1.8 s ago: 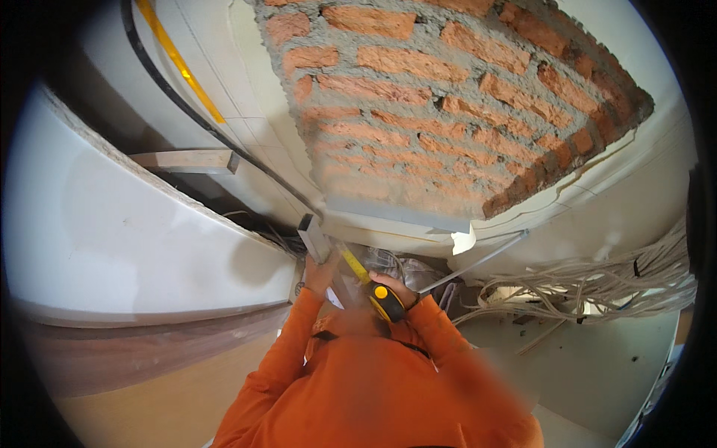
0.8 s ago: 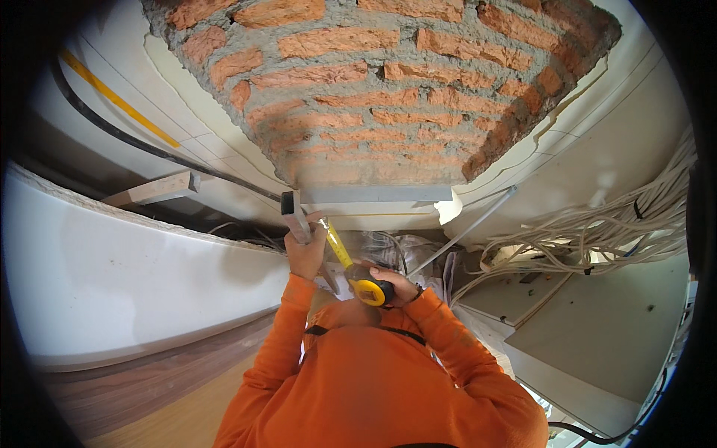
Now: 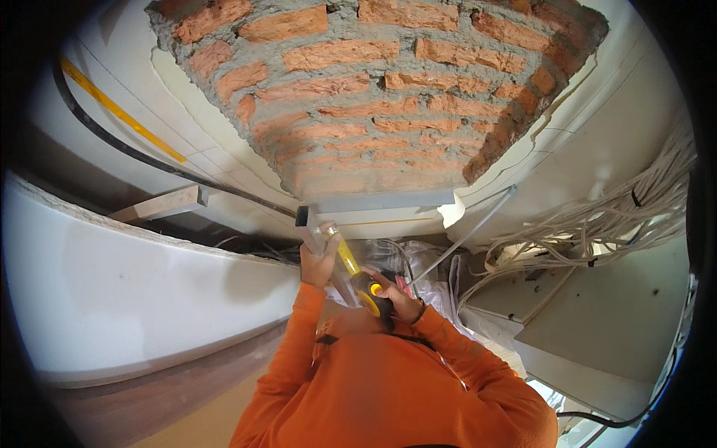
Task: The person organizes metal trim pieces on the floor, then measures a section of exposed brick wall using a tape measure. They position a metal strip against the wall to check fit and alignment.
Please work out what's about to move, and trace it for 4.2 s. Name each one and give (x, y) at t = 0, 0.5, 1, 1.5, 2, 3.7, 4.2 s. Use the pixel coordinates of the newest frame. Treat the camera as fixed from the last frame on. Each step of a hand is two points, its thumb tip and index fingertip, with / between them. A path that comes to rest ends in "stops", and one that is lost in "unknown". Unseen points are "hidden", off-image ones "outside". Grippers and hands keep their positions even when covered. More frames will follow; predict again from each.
gray rectangular metal tube: (320, 249) (313, 275) (312, 292) (315, 317) (328, 297) (308, 284) (352, 302)
yellow and black tape measure: (373, 297) (350, 324) (331, 337) (556, 445) hidden hidden hidden
left hand: (338, 238)/(333, 227) (329, 269)/(326, 256) (332, 300)/(334, 284) (322, 291)/(325, 288) (332, 269)/(331, 261) (315, 274)/(304, 267) (362, 296)/(359, 290)
right hand: (377, 291)/(361, 271) (350, 315)/(343, 292) (343, 341)/(354, 319) outside/(590, 433) unknown

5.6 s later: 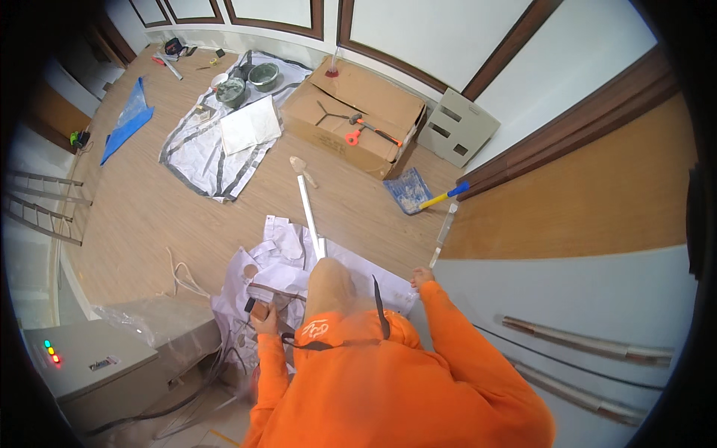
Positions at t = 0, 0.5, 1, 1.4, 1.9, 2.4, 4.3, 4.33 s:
gray rectangular metal tube: (263, 312) (296, 269) (305, 229) (323, 245) (331, 241) (342, 238) outside outside
hammer with orange and black handle: (374, 130) (374, 130) (374, 130) (367, 131) (369, 122) (389, 137) (265, 345) (262, 353)
left hand: (271, 304)/(266, 308) (306, 266)/(303, 272) (313, 224)/(312, 229) (336, 241)/(331, 247) (345, 236)/(341, 246) (352, 233)/(345, 237) outside outside
right hand: (414, 272)/(411, 270) (389, 232)/(388, 230) (379, 155)/(380, 149) (368, 138)/(371, 134) (370, 129)/(373, 132) (389, 146)/(395, 148) (273, 342)/(274, 336) (268, 351)/(268, 346)

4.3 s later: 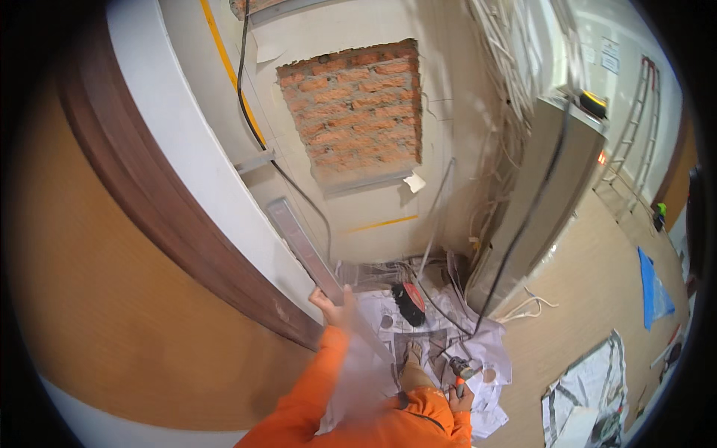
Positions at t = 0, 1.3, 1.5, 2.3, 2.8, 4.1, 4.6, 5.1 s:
gray rectangular metal tube: (335, 295) (296, 136) (295, 134) (293, 126) (290, 117) hidden hidden (296, 120)
hammer with orange and black handle: (459, 386) (372, 249) (373, 243) (374, 228) (378, 231) (372, 239) (362, 245) (362, 248)
left hand: (346, 287)/(324, 282) (302, 127)/(286, 126) (301, 125)/(286, 124) (300, 121)/(285, 117) (295, 109)/(280, 106) unknown
right hand: (452, 385)/(454, 388) (364, 248)/(369, 250) (366, 244)/(371, 245) (367, 228)/(371, 232) (371, 231)/(376, 232) (366, 239)/(371, 243) (355, 246)/(360, 250) (355, 248)/(362, 254)

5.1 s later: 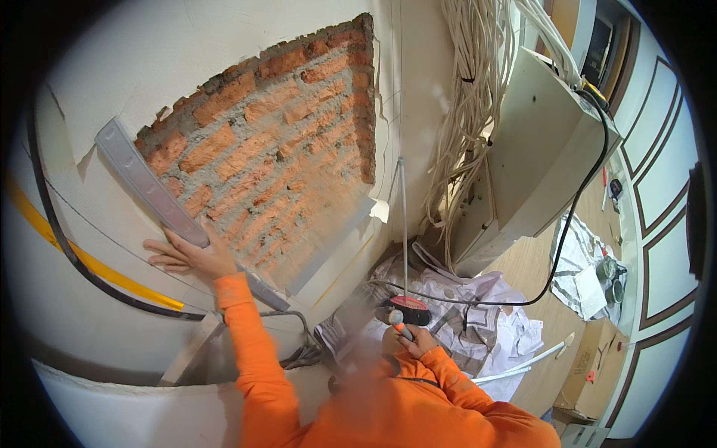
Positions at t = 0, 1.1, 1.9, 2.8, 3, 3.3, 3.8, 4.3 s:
hammer with orange and black handle: (404, 332) (446, 293) (428, 299) (434, 302) (433, 302) (429, 302) (402, 296) (376, 296)
left hand: (204, 218)/(163, 224) (202, 214)/(155, 233) (204, 230)/(161, 241) (203, 223)/(161, 233) (203, 224)/(160, 234) (205, 221)/(162, 231) (208, 218)/(165, 226) (210, 213)/(168, 221)
right hand: (398, 337)/(403, 334) (433, 303)/(434, 300) (423, 309)/(421, 303) (427, 310)/(431, 310) (427, 310)/(431, 312) (424, 310)/(427, 311) (400, 305)/(399, 300) (377, 303)/(383, 299)

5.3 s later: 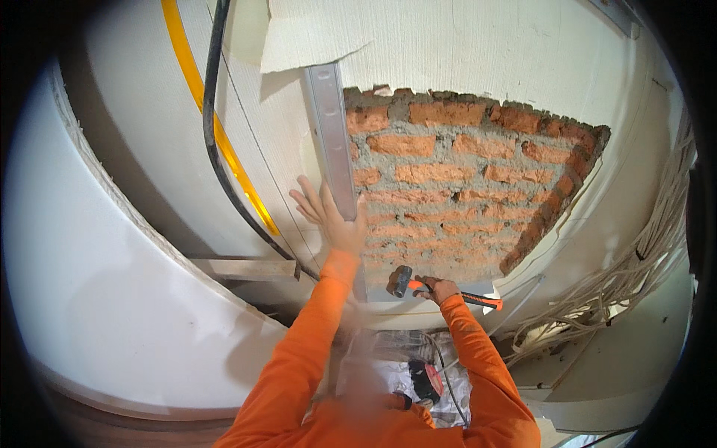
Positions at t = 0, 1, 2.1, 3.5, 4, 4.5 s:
gray rectangular metal tube: (347, 211) (346, 205) (360, 213) (314, 198) (324, 196) (342, 195)
left hand: (361, 198)/(324, 178) (363, 198)/(324, 179) (369, 214)/(332, 186) (351, 189)/(329, 157) (352, 189)/(337, 162) (355, 185)/(344, 161)
right hand: (416, 296)/(418, 278) (386, 278)/(392, 259) (344, 261)/(361, 236) (351, 295)/(361, 295) (351, 303)/(360, 302) (397, 324)/(396, 323)

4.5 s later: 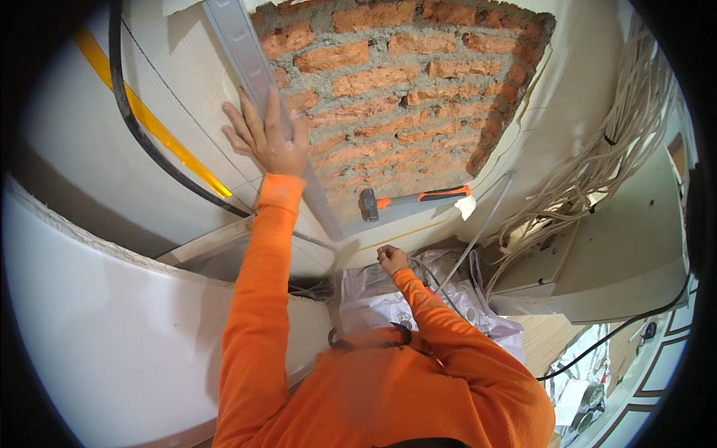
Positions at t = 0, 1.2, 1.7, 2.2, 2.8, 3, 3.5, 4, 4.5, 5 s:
gray rectangular metal tube: (282, 127) (269, 155) (268, 160) (279, 130) (272, 123) (270, 122) (267, 133) (278, 128) (281, 140) (284, 147)
yellow and black tape measure: hidden hidden (690, 231) hidden (339, 183) (362, 216) (480, 312) (558, 224) (541, 203) (525, 192)
left hand: (294, 113)/(275, 89) (258, 112)/(233, 101) (267, 120)/(240, 104) (302, 120)/(306, 108) (313, 127)/(311, 131) (303, 127)/(309, 135) (296, 124)/(299, 132) (315, 137)/(306, 131) (307, 142)/(310, 114) (301, 147)/(302, 119)
right hand: (380, 254)/(379, 253) (652, 300)/(659, 294) (687, 225)/(689, 232) unknown

